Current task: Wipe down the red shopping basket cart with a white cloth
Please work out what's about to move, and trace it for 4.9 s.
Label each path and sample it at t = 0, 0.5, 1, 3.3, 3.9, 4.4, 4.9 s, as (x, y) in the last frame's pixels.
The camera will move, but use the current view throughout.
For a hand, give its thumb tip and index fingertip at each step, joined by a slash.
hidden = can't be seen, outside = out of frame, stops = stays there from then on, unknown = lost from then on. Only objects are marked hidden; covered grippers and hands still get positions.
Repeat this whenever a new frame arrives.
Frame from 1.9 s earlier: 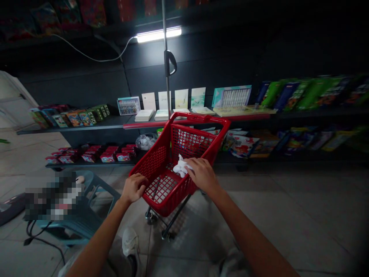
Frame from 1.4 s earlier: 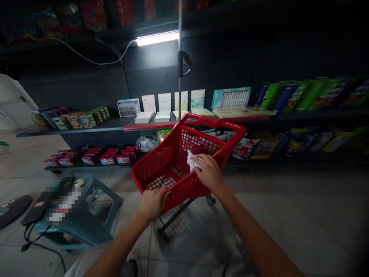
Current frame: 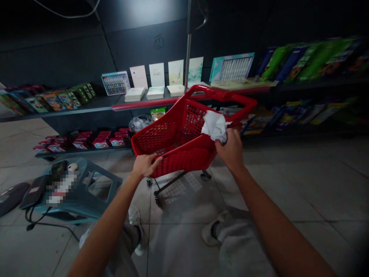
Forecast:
red shopping basket cart: (186, 138) (186, 138) (183, 137) (183, 136) (185, 137) (184, 135) (179, 135)
white cloth: (214, 125) (201, 150) (164, 165) (217, 148) (205, 154) (193, 161) (214, 145)
left hand: (162, 160)/(156, 164) (160, 157)/(155, 165) (159, 157)/(153, 165) (155, 155)/(152, 162) (159, 152)/(156, 161) (152, 151)/(152, 154) (144, 147)/(147, 148)
right hand: (218, 141)/(220, 133) (190, 151)/(191, 152) (152, 170)/(154, 162) (216, 152)/(223, 150) unknown

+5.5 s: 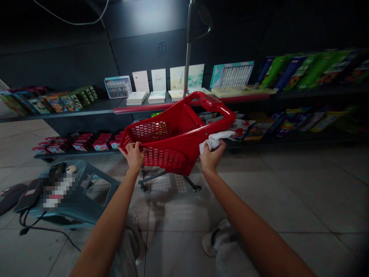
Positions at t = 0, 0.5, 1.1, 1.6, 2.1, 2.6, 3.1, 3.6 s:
white cloth: (214, 140) (182, 128) (175, 138) (166, 143) (192, 141) (169, 140) (192, 142) (207, 133)
right hand: (208, 143)/(217, 138) (189, 143)/(182, 132) (163, 147)/(166, 137) (165, 144)/(162, 141) (183, 138)/(197, 130) (165, 142)/(163, 136) (188, 137)/(193, 131) (205, 128)/(212, 122)

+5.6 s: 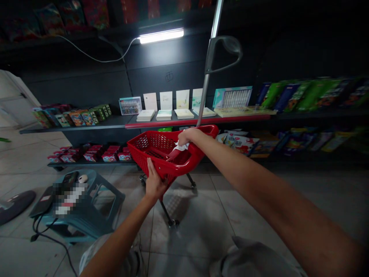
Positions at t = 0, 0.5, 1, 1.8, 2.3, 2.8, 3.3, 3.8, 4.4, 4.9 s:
red shopping basket cart: (170, 155) (169, 158) (168, 157) (165, 157) (165, 158) (164, 158) (159, 163) (160, 165) (169, 165) (165, 166)
white cloth: hidden (174, 147) (172, 152) (166, 162) (197, 133) (195, 134) (190, 140) (196, 150) (225, 78) (197, 143)
left hand: (165, 178)/(149, 159) (165, 179)/(149, 159) (161, 179)/(146, 160) (157, 179)/(139, 161) (154, 178)/(137, 161) unknown

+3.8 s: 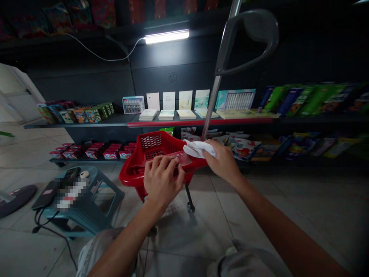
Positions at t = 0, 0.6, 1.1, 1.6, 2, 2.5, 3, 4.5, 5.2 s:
red shopping basket cart: (161, 162) (171, 162) (167, 163) (164, 166) (172, 164) (173, 163) (173, 159) (173, 154) (175, 149)
white cloth: (198, 148) (229, 78) (200, 142) (176, 151) (161, 157) (182, 159) (203, 154) (219, 157) (163, 162)
left hand: (180, 166)/(179, 162) (169, 164)/(168, 169) (144, 158)/(147, 161) (126, 155)/(134, 155) (155, 164)/(154, 164) (137, 147)/(137, 155) (134, 143)/(135, 151) (157, 159)/(153, 156) (152, 154)/(157, 153)
right hand: (204, 150)/(199, 146) (229, 83)/(229, 83) (201, 146)/(197, 143) (176, 158)/(174, 159) (159, 169)/(156, 165) (190, 165)/(182, 160) (206, 159)/(206, 156) (209, 155)/(214, 152) (164, 171)/(165, 162)

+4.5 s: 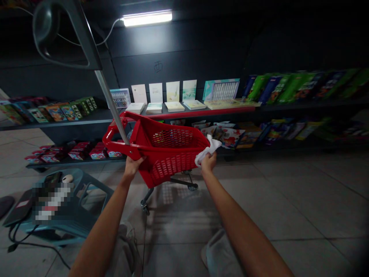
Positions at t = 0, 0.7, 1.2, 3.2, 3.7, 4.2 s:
red shopping basket cart: (163, 149) (164, 144) (164, 143) (162, 147) (159, 148) (155, 149)
white cloth: (208, 148) (152, 158) (150, 165) (169, 176) (205, 144) (176, 153)
left hand: (146, 156)/(142, 153) (140, 151)/(145, 150) (135, 150)/(148, 149) (127, 148)/(137, 147) (124, 148)/(134, 148) (132, 150)/(117, 148)
right hand: (198, 147)/(203, 144) (154, 167)/(155, 159) (154, 171)/(149, 165) (171, 172)/(171, 172) (203, 150)/(205, 141) (185, 154)/(184, 151)

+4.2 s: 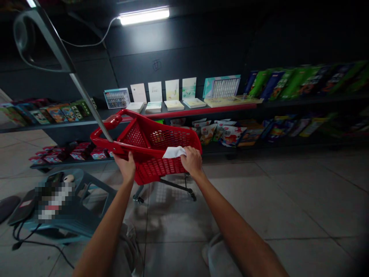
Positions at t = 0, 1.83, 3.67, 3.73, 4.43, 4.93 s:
red shopping basket cart: (153, 148) (141, 155) (145, 154) (145, 153) (147, 159) (161, 163)
white cloth: (175, 152) (173, 174) (179, 193) (185, 183) (178, 154) (181, 149)
left hand: (129, 150)/(115, 149) (130, 160)/(115, 152) (177, 182)/(172, 181) (177, 182)/(172, 181) (171, 201)/(167, 197) (173, 203)/(160, 205)
right hand: (183, 154)/(182, 150) (185, 171)/(176, 167) (173, 188)/(175, 185) (180, 181)/(182, 178) (187, 168)/(178, 156) (188, 162)/(181, 149)

